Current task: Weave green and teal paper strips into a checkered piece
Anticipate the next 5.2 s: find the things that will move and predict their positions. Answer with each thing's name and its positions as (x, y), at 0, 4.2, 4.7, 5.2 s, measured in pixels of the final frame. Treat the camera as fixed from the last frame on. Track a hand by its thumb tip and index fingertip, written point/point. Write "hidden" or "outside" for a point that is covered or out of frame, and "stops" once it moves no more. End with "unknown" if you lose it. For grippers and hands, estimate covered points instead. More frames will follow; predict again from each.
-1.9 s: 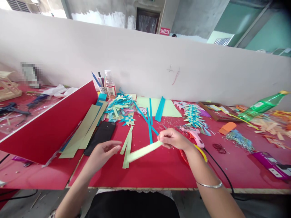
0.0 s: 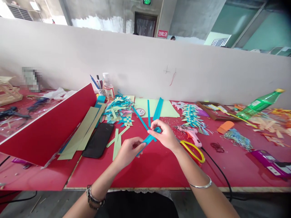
left hand: (146, 144)/(145, 149) (138, 147)/(137, 153) (138, 147)/(137, 153) (141, 145)/(143, 151)

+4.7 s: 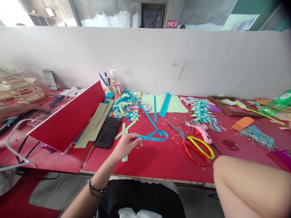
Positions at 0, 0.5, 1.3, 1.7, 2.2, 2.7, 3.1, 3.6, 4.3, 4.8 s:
teal paper strip: (154, 136) (152, 136) (147, 137) (148, 138) (149, 138) (146, 138) (144, 138) (144, 134) (143, 130) (131, 127)
left hand: (143, 139)/(143, 145) (146, 137)/(148, 143) (141, 133)/(142, 136) (137, 134)/(142, 133) (140, 137)/(144, 130) (141, 138)/(144, 135) (139, 136)/(141, 140) (133, 132)/(134, 137) (128, 130)/(129, 133) (121, 130)/(122, 133)

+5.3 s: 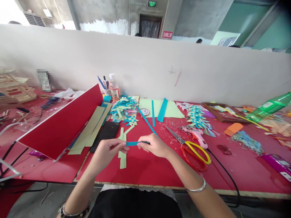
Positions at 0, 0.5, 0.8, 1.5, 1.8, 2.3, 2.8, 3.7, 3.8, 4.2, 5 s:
teal paper strip: (133, 144) (136, 138) (134, 145) (124, 149) stops
teal paper strip: (148, 123) (148, 123) (148, 123) (148, 123) (151, 125) (154, 122) (152, 126) (153, 126) (152, 125) (149, 129) (152, 128)
left hand: (126, 143)/(127, 150) (123, 141)/(123, 148) (120, 146)/(113, 157) (126, 146)/(131, 141) (134, 138)/(138, 133) (152, 131)/(153, 132) (148, 133)/(147, 135) (145, 131)/(142, 137) (143, 129)/(142, 135) (145, 133)/(147, 136) (145, 131)/(146, 134)
right hand: (138, 143)/(139, 150) (151, 133)/(153, 140) (148, 137)/(152, 142) (154, 128)/(146, 126) (152, 131)/(147, 130) (154, 123)/(155, 120) (154, 127)/(152, 129) (157, 127)/(157, 126) (158, 127)/(157, 125) (149, 133)/(146, 132) (148, 131)/(152, 136)

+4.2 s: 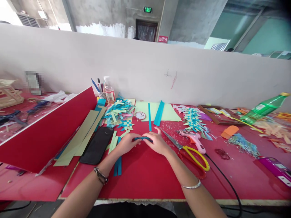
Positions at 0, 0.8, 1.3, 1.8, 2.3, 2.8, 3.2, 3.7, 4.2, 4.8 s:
teal paper strip: (144, 139) (146, 137) (148, 137) (147, 136) (147, 134) (148, 129) (149, 129) (148, 153) (128, 147) (127, 132)
left hand: (141, 140)/(143, 143) (141, 137)/(141, 140) (139, 135)/(141, 138) (139, 135)/(139, 138) (137, 133)/(137, 135) (134, 130)/(134, 131) (136, 130)/(135, 131) (116, 137)/(118, 137) (127, 144)/(125, 133) (127, 154)/(128, 146)
right hand: (145, 139)/(142, 138) (144, 137)/(148, 142) (146, 137)/(146, 137) (149, 137)/(148, 136) (155, 131)/(157, 135) (162, 125)/(160, 128) (163, 124)/(163, 130) (153, 137)/(155, 142) (127, 133)/(129, 137) (137, 124)/(133, 124)

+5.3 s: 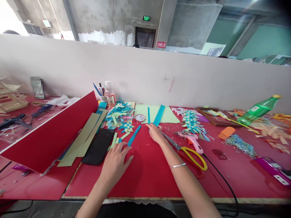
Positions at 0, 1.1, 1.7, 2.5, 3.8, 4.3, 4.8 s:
teal paper strip: (149, 116) (143, 140) (141, 147) (149, 142) (146, 136) stops
left hand: (130, 154)/(131, 148) (147, 135)/(146, 143) (145, 138)/(147, 145) (149, 152)/(146, 154) (140, 139)/(136, 127) (141, 137)/(142, 140) (141, 139)/(139, 140)
right hand: (151, 130)/(144, 125) (146, 132)/(139, 132) (151, 134)/(143, 131) (158, 136)/(151, 132) (149, 134)/(149, 135) (147, 137)/(147, 136) (146, 137)/(147, 140)

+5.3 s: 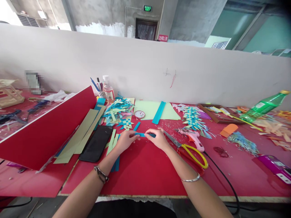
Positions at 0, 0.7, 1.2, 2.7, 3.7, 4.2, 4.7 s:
teal paper strip: (143, 135) (142, 134) (142, 134) (144, 124) (136, 128) (118, 133) (111, 147)
left hand: (140, 135)/(139, 140) (139, 132)/(139, 138) (138, 132)/(138, 138) (130, 125)/(131, 129) (137, 130)/(138, 134) (120, 139)/(122, 132) (123, 146)/(124, 142)
right hand: (145, 133)/(145, 136) (146, 133)/(145, 137) (145, 134)/(144, 137) (160, 122)/(162, 130) (141, 120)/(139, 127) (125, 134)/(125, 133) (145, 118)/(145, 122)

